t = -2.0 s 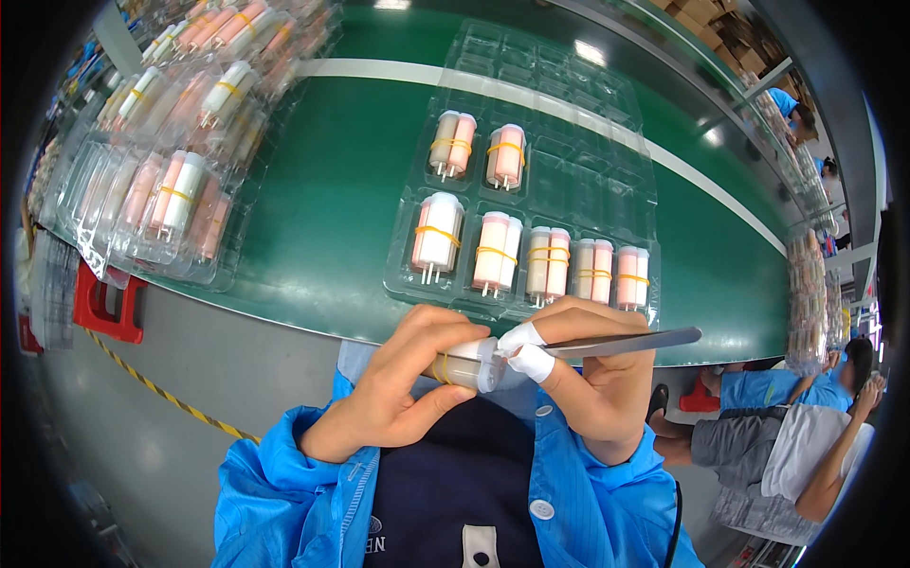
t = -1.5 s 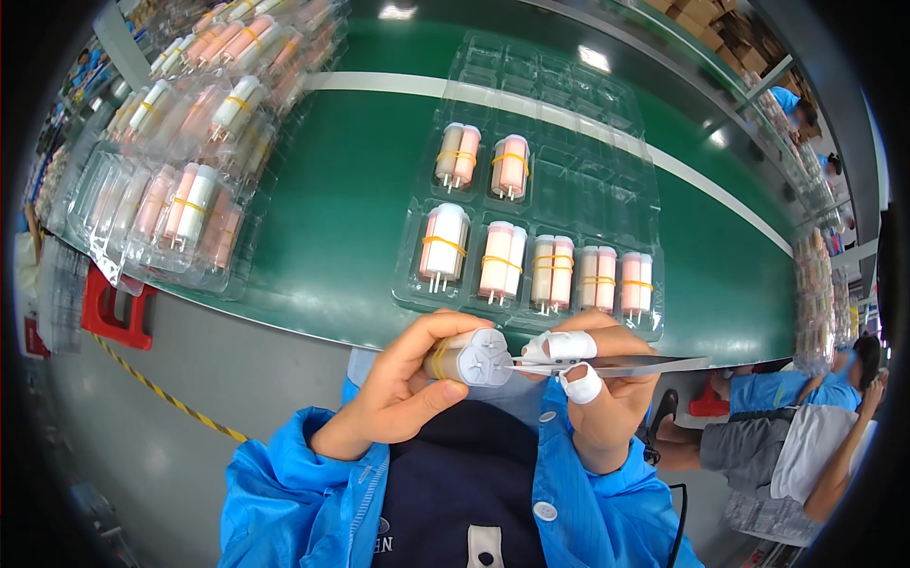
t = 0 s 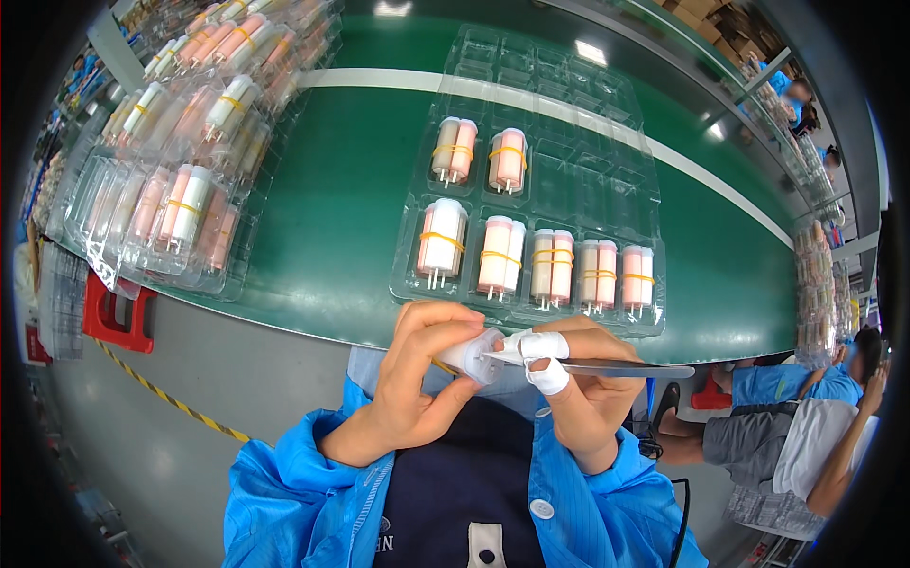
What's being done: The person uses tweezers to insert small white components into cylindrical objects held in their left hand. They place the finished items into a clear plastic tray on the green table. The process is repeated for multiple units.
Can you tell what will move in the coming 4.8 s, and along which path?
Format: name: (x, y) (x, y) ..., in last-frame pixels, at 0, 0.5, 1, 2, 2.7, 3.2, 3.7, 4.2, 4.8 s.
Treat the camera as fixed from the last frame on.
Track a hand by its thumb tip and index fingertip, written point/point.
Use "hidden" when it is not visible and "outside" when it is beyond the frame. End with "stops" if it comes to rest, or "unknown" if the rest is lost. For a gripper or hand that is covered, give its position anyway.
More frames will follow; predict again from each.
metal tweezers: (589, 370) (588, 363) (587, 363) (586, 366) (593, 348) (597, 369) (589, 360) (589, 350) (596, 368)
left hand: (477, 375)/(473, 328) (478, 376)/(475, 327) (476, 374)/(474, 322) (476, 376)/(476, 324) (480, 380)/(477, 323) (456, 389)/(471, 317) (472, 392)/(468, 319) (472, 377)/(469, 327) (477, 381)/(467, 327)

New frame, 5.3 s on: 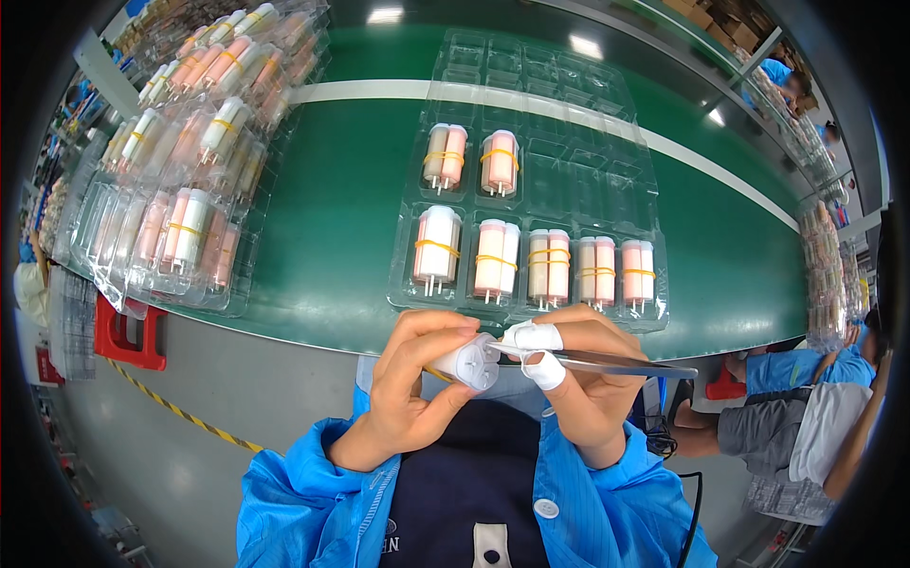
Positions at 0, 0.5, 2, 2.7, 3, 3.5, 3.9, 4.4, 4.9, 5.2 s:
rubber-banded tube bundle with pale cap: (465, 362) (462, 362) (467, 359) (473, 371) (482, 380) (472, 361) (470, 363) (465, 365) (472, 366) (472, 364)
metal tweezers: (593, 362) (589, 359) (591, 364) (592, 353) (584, 316) (611, 335) (598, 344) (614, 358) (588, 377) (588, 374)
left hand: (478, 383)/(466, 335) (478, 383)/(462, 333) (478, 385)/(470, 316) (486, 394)/(485, 325) (490, 397)/(497, 339) (481, 393)/(476, 323) (489, 396)/(478, 329) (491, 391)/(463, 332) (488, 385)/(475, 336) (490, 383)/(478, 334)
right hand: (525, 360)/(526, 333) (522, 356)/(521, 334) (522, 371)/(528, 335) (527, 357)/(520, 340) (526, 347)/(519, 345) (569, 348)/(563, 318) (543, 362)/(543, 332) (559, 367)/(561, 336) (522, 383)/(524, 349) unknown

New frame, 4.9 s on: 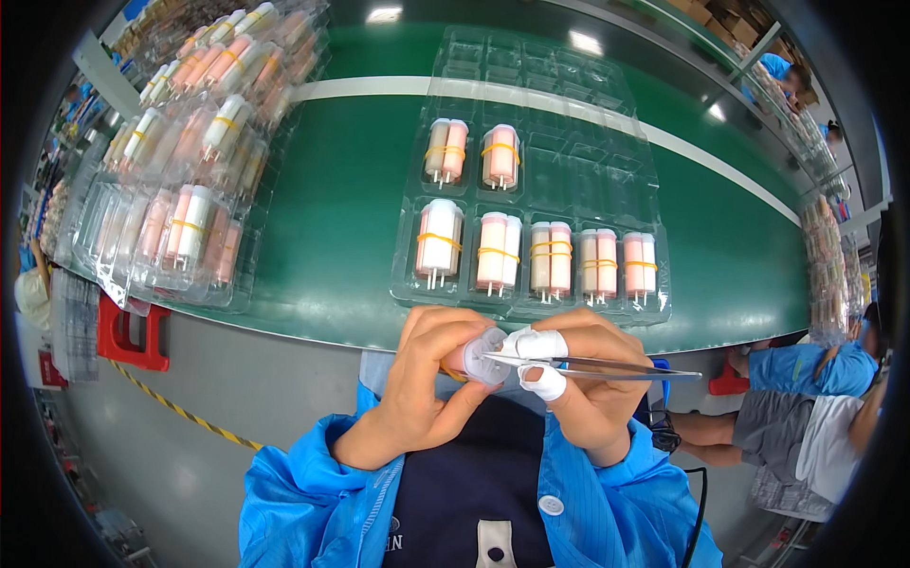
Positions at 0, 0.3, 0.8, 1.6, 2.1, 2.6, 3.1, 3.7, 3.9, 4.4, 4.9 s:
metal tweezers: (591, 368) (591, 365) (591, 360) (587, 326) (594, 338) (594, 357) (590, 356) (593, 353) (595, 344) (594, 352) (588, 330)

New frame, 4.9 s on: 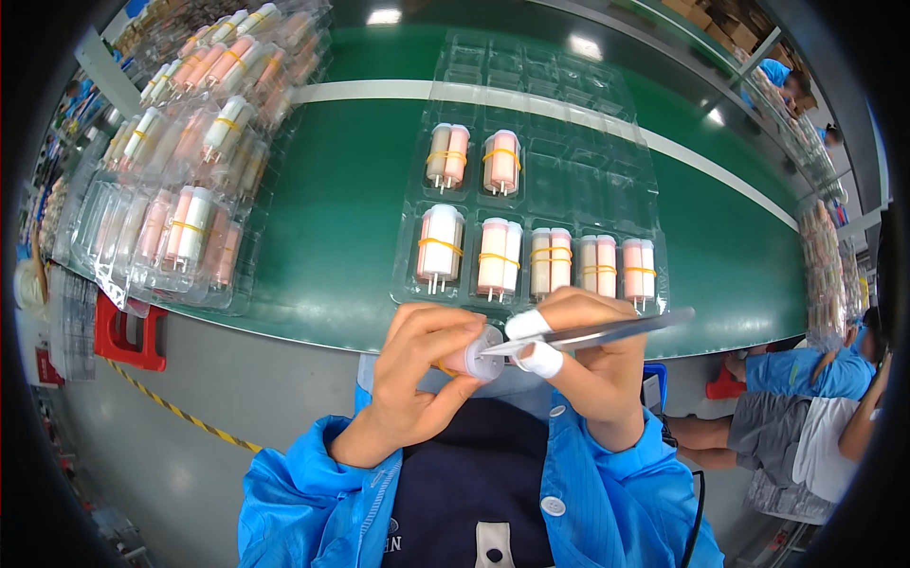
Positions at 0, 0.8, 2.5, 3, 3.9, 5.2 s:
metal tweezers: (589, 335) (597, 355) (592, 347) (595, 334) (605, 336) (610, 350)
left hand: (483, 374)/(480, 331) (488, 375)/(472, 337) (476, 371)/(465, 330) (478, 376)/(482, 342) (479, 391)/(457, 316) (470, 379)/(467, 309)
right hand: (525, 356)/(523, 332) (534, 359)/(536, 332) (527, 351)/(529, 328) (522, 346)/(521, 333) (547, 349)/(549, 321) (554, 357)/(558, 327)

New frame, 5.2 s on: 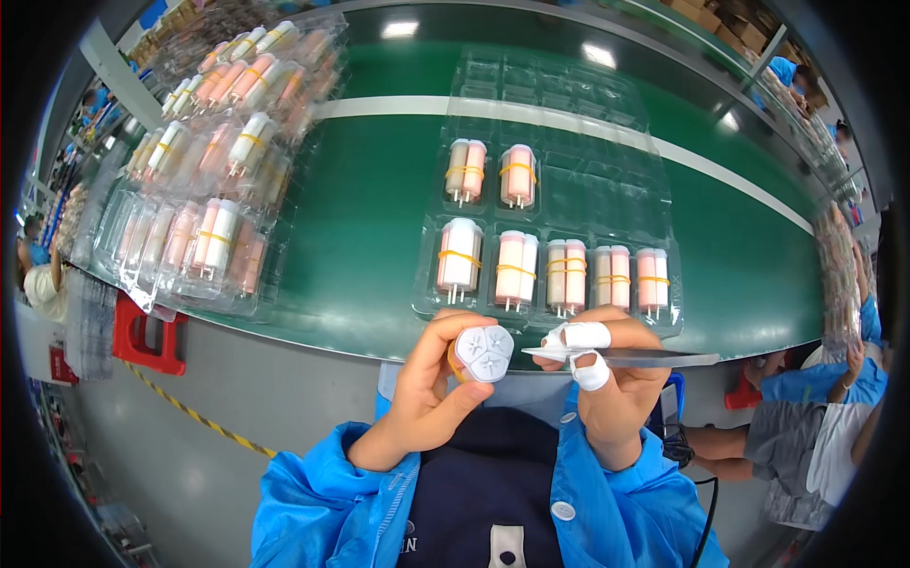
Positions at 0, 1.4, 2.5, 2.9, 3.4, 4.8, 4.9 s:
rubber-banded tube bundle with pale cap: (479, 355) (493, 375) (488, 369) stops
metal tweezers: (620, 358) (610, 366) (599, 374) (600, 369) (603, 364) (593, 369) (594, 370)
left hand: (486, 385)/(485, 319) (509, 396)/(502, 335) (493, 372)/(483, 329) (487, 367)/(484, 330) (488, 372)/(485, 329) (488, 368)/(480, 338) (488, 368)/(480, 338)
right hand: (566, 364)/(570, 336) (544, 371)/(551, 345) (536, 374)/(541, 344) (534, 368)/(537, 341) (538, 364)/(544, 337) (528, 367)/(529, 344) (529, 367)/(532, 345)

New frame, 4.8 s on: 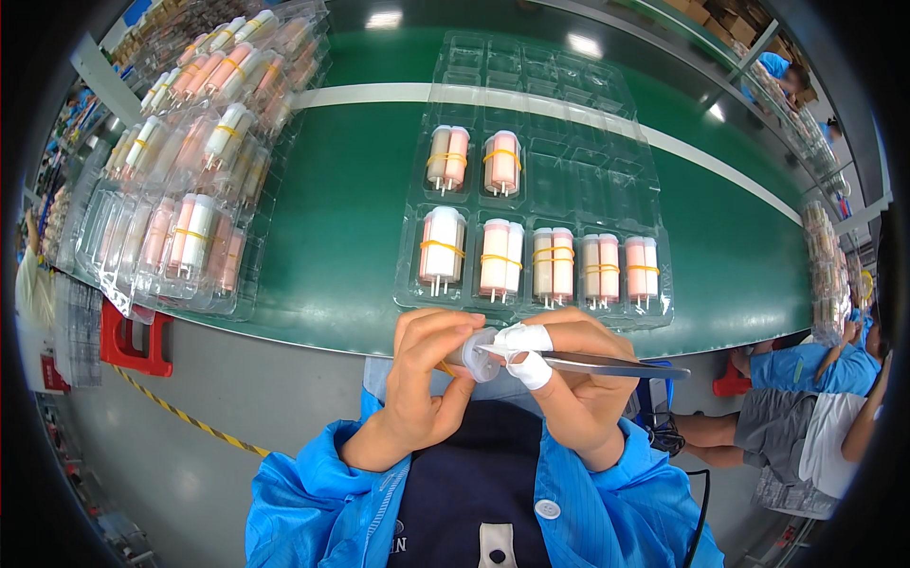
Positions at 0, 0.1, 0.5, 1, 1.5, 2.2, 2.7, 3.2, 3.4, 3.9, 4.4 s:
rubber-banded tube bundle with pale cap: (472, 356) (473, 358) (474, 357) (476, 361) (469, 359) (465, 350) (454, 354) (448, 361) (454, 361) (461, 352) (476, 359)
metal tweezers: (584, 362) (585, 363) (587, 361) (588, 354) (592, 356) (596, 370) (603, 383) (745, 327) (734, 320) (729, 316) (728, 316)
left hand: (474, 361)/(465, 331) (474, 361)/(465, 331) (476, 362)/(465, 332) (475, 368)/(477, 332) (485, 380)/(462, 324) (470, 389)/(468, 314) (448, 383)/(467, 308) (440, 388)/(466, 304) (447, 389)/(470, 309) (471, 391)/(453, 309) (492, 411)/(462, 317)
right hand: (516, 361)/(517, 338) (517, 361)/(520, 338) (518, 360)/(521, 336) (514, 354)/(514, 337) (539, 361)/(538, 339) (532, 386)/(539, 353) (547, 391)/(553, 354) (743, 310)/(738, 291) (729, 303)/(726, 286) (721, 300)/(719, 284) (717, 300)/(718, 284)

